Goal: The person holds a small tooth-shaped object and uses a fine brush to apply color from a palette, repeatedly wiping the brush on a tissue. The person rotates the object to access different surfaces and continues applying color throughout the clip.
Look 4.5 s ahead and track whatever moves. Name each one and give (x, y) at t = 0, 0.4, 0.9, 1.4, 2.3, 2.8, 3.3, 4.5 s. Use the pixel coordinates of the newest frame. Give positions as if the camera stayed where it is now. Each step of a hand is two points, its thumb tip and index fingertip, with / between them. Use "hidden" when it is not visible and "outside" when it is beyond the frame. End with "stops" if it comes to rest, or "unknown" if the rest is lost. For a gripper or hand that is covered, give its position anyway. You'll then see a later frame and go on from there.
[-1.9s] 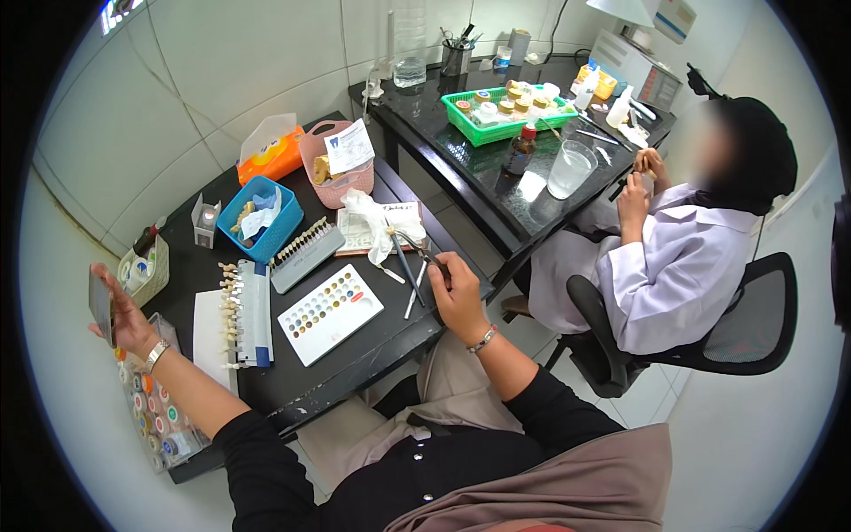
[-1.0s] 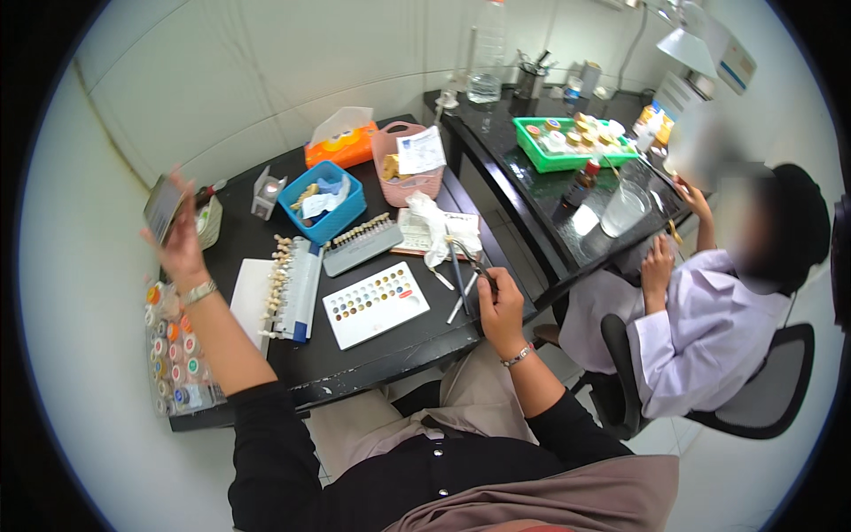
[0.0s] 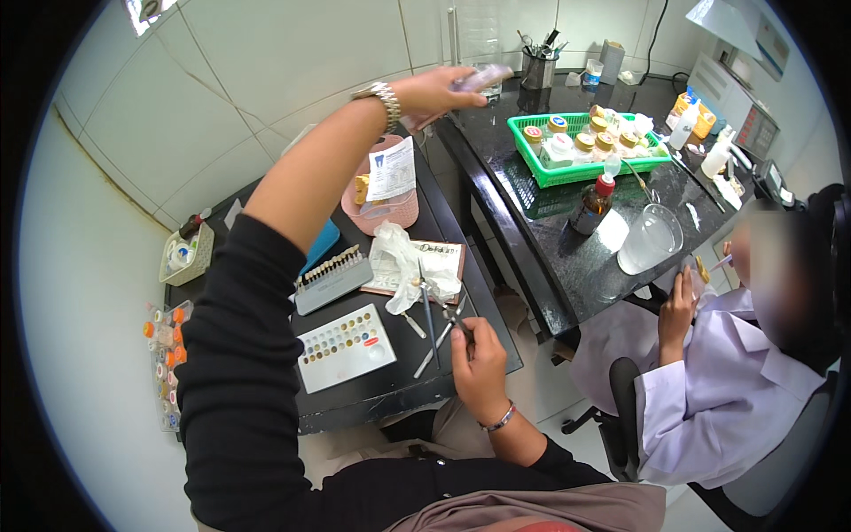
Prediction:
smartphone in pink case: (473, 82) (487, 101) (496, 106) (501, 106) (502, 106) (504, 104) (485, 116) (485, 116)
curved metal tweezers: (452, 317) (436, 317) (425, 322) (424, 324) (422, 325) (421, 326) (444, 323) (346, 342)
tooth-shaped dental crown: (413, 288) (404, 295) (390, 300) (388, 303) hidden hidden hidden (315, 313)
left hand: (488, 104)/(475, 75) (485, 122)/(479, 83) (498, 125)/(492, 89) (503, 125)/(500, 90) (503, 122)/(502, 87) (504, 120)/(506, 83) (466, 76)/(466, 54) (332, 355)/(349, 332)
right hand: (459, 334)/(462, 330) (454, 340)/(457, 336) (445, 342)/(451, 334) (444, 344)/(450, 336) (441, 344)/(447, 337) (440, 343)/(446, 335) (448, 333)/(453, 331) (362, 369)/(363, 369)

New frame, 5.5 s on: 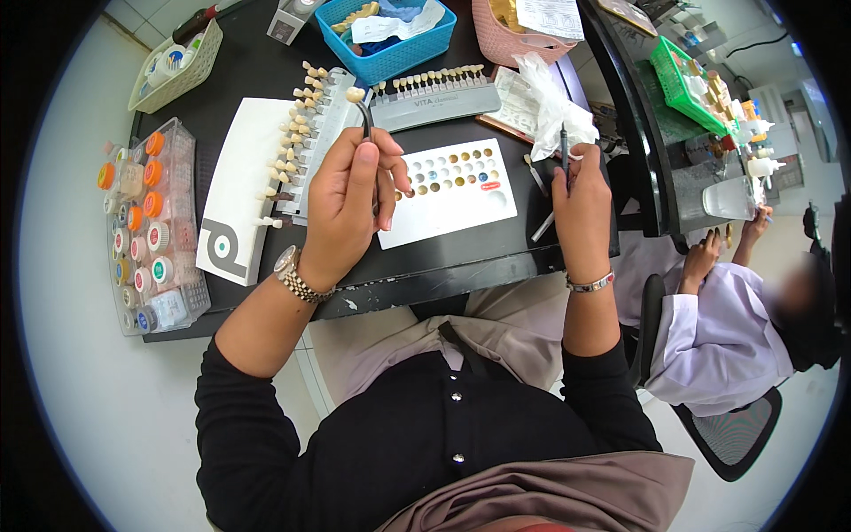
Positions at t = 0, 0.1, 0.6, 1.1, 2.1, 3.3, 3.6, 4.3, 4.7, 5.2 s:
curved metal tweezers: (367, 126) (369, 127) (390, 143) (420, 165) (430, 178) (422, 152) (425, 153) (425, 160) (426, 210) (422, 199)
tooth-shaped dental crown: (355, 94) (359, 94) (388, 109) (431, 138) (452, 155) (425, 117) (431, 119) (428, 131) (435, 199) (421, 181)
fine brush with dark blue handle: (564, 153) (581, 146) (615, 223) (595, 215) (582, 217) hidden hidden (581, 215) stops
left hand: (364, 145)/(394, 153) (365, 146)/(395, 154) (387, 162)/(413, 169) (413, 182)/(429, 189) (424, 190)/(439, 195) (410, 166)/(440, 189) (418, 169)/(445, 188) (418, 180)/(444, 196) (421, 216)/(440, 221) (403, 209)/(415, 241)
right hand: (563, 171)/(575, 156) (575, 169)/(587, 156) (607, 208)/(619, 169) (617, 219)/(582, 194) (549, 207)/(560, 199) unknown

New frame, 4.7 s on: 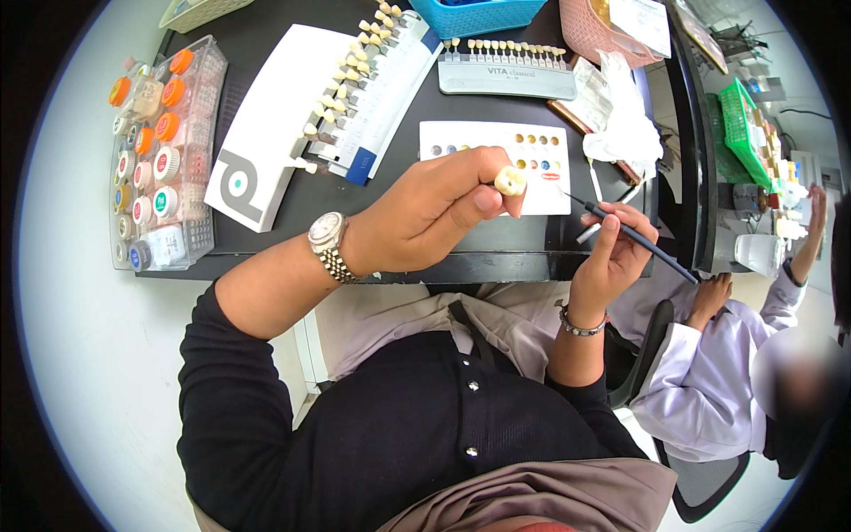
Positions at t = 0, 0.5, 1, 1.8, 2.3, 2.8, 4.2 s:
curved metal tweezers: (499, 190) (498, 177) (484, 186) (487, 206) (470, 218) (483, 220) (492, 216)
tooth-shaped dental crown: (511, 181) (501, 158) (484, 166) (503, 192) (512, 234) (518, 246) (534, 242)
fine brush with dark blue handle: (630, 231) (634, 237) (686, 128) (704, 301) (642, 425) (581, 453) (568, 447)
crumpled white tissue: (624, 121) (624, 121) (624, 121) (652, 242) (623, 293) (604, 313) (611, 305)
left hand: (495, 197)/(508, 206) (479, 184)/(475, 221) (471, 193)/(463, 223) (479, 219)/(473, 232) (491, 241)/(495, 228) (499, 242)/(498, 226) (500, 237)/(503, 221)
right hand: (610, 217)/(621, 212) (629, 225)/(629, 219) (662, 111)/(675, 114) (670, 232)/(690, 209) (581, 293)/(654, 307) (558, 308)/(615, 335) (562, 302)/(609, 322)

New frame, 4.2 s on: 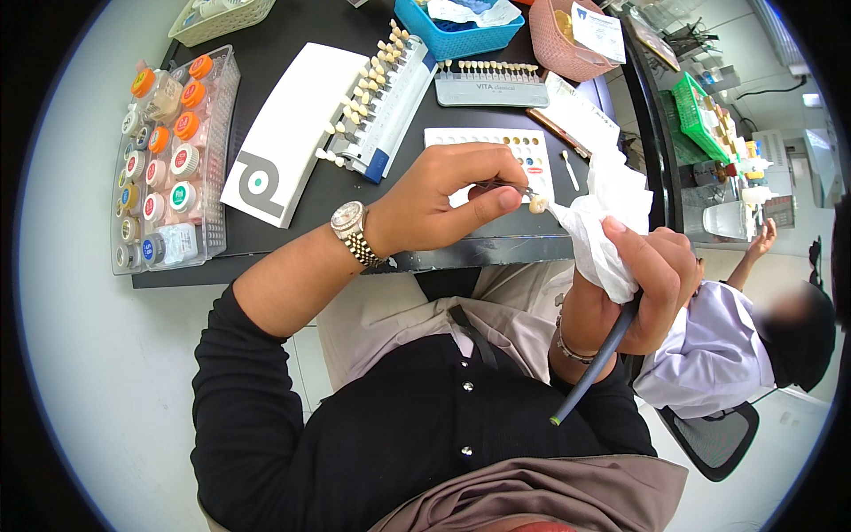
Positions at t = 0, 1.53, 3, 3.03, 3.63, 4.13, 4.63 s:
fine brush with dark blue handle: (606, 348) (604, 340) (610, 337) (608, 337) (599, 333) (613, 335) (608, 329)
crumpled white tissue: (608, 223) (603, 218) (604, 216) (604, 216) (594, 213) (604, 210) (603, 205)
right hand: (571, 231)/(610, 230) (571, 227)/(610, 224) (572, 222)/(614, 221) (571, 223)/(613, 219) (570, 219)/(606, 216) (576, 222)/(614, 214) (561, 231)/(605, 206)

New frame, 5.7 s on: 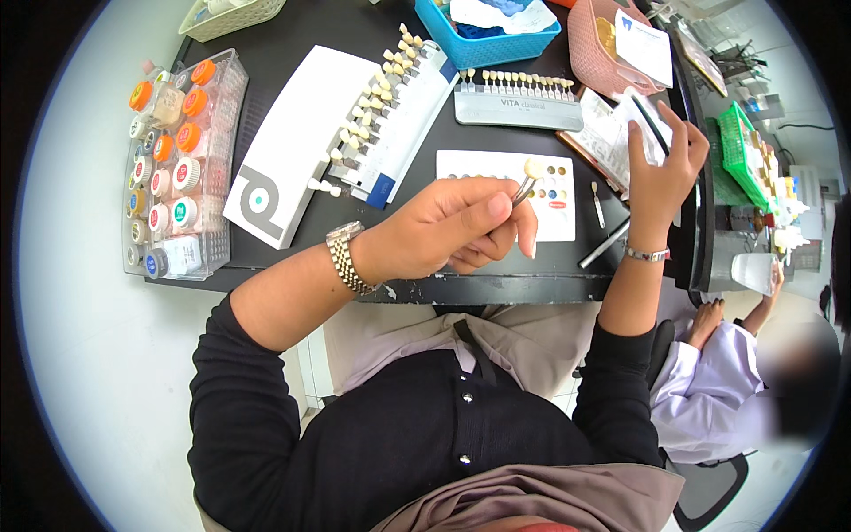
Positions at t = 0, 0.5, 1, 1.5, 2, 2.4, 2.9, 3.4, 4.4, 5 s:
curved metal tweezers: (520, 196) (520, 236) (519, 243) (520, 248) (508, 237) (501, 247) (498, 254) (498, 255) (476, 243) (482, 233)
tooth-shaped dental crown: (533, 168) (533, 223) (532, 236) (536, 238) (525, 228) (526, 243) (523, 252) (523, 255) (502, 242) (510, 226)
fine brush with dark blue handle: (652, 128) (718, 221) (720, 229) (718, 212) (722, 219) (719, 215) (721, 215) (700, 227) (658, 249) (632, 265)
left hand: (504, 203)/(513, 259) (521, 251)/(530, 274) (520, 259)/(528, 277) (520, 264)/(526, 275) (509, 251)/(524, 262) (486, 251)/(506, 265) (473, 258)/(498, 269) (473, 260)/(499, 270) (477, 250)/(496, 252) (491, 247)/(494, 249)
right hand: (642, 126)/(665, 112) (741, 217)/(714, 183) (752, 256)/(726, 204) (753, 251)/(728, 198) (748, 240)/(728, 193) stops

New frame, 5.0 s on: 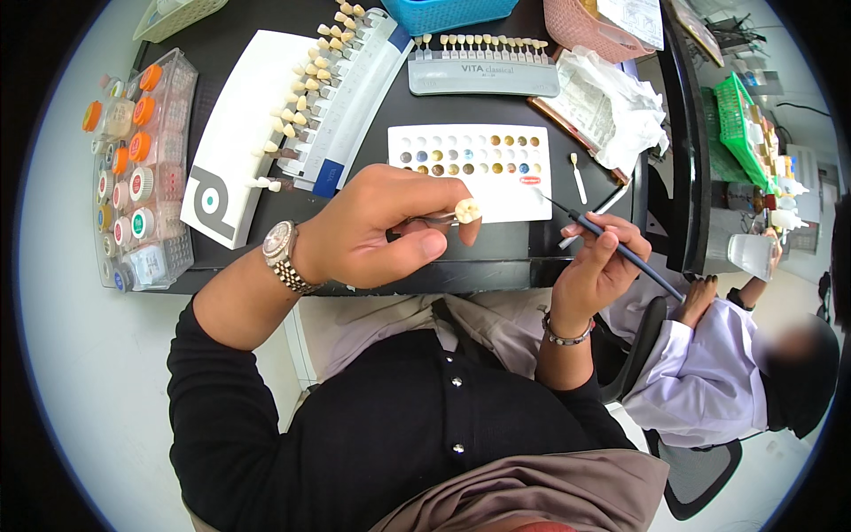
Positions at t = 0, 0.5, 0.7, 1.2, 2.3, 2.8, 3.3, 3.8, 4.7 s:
curved metal tweezers: (433, 221) (441, 222) (445, 227) (455, 244) stops
tooth-shaped dental crown: (467, 210) (471, 213) (475, 220) (489, 241) stops
fine brush with dark blue handle: (617, 247) (607, 244) (617, 248) (619, 294) (604, 286) (605, 292) (603, 298) stops
left hand: (440, 238)/(452, 236) (438, 235)/(458, 236) (435, 241)/(455, 241) (437, 256)/(457, 254) stops
right hand: (608, 232)/(610, 226) (590, 224)/(595, 221) (612, 233)/(614, 227) (673, 338)/(659, 282) (651, 339)/(655, 275) (653, 341)/(656, 280) (644, 361)/(653, 286) (648, 348)/(643, 293) (658, 343)/(651, 294)

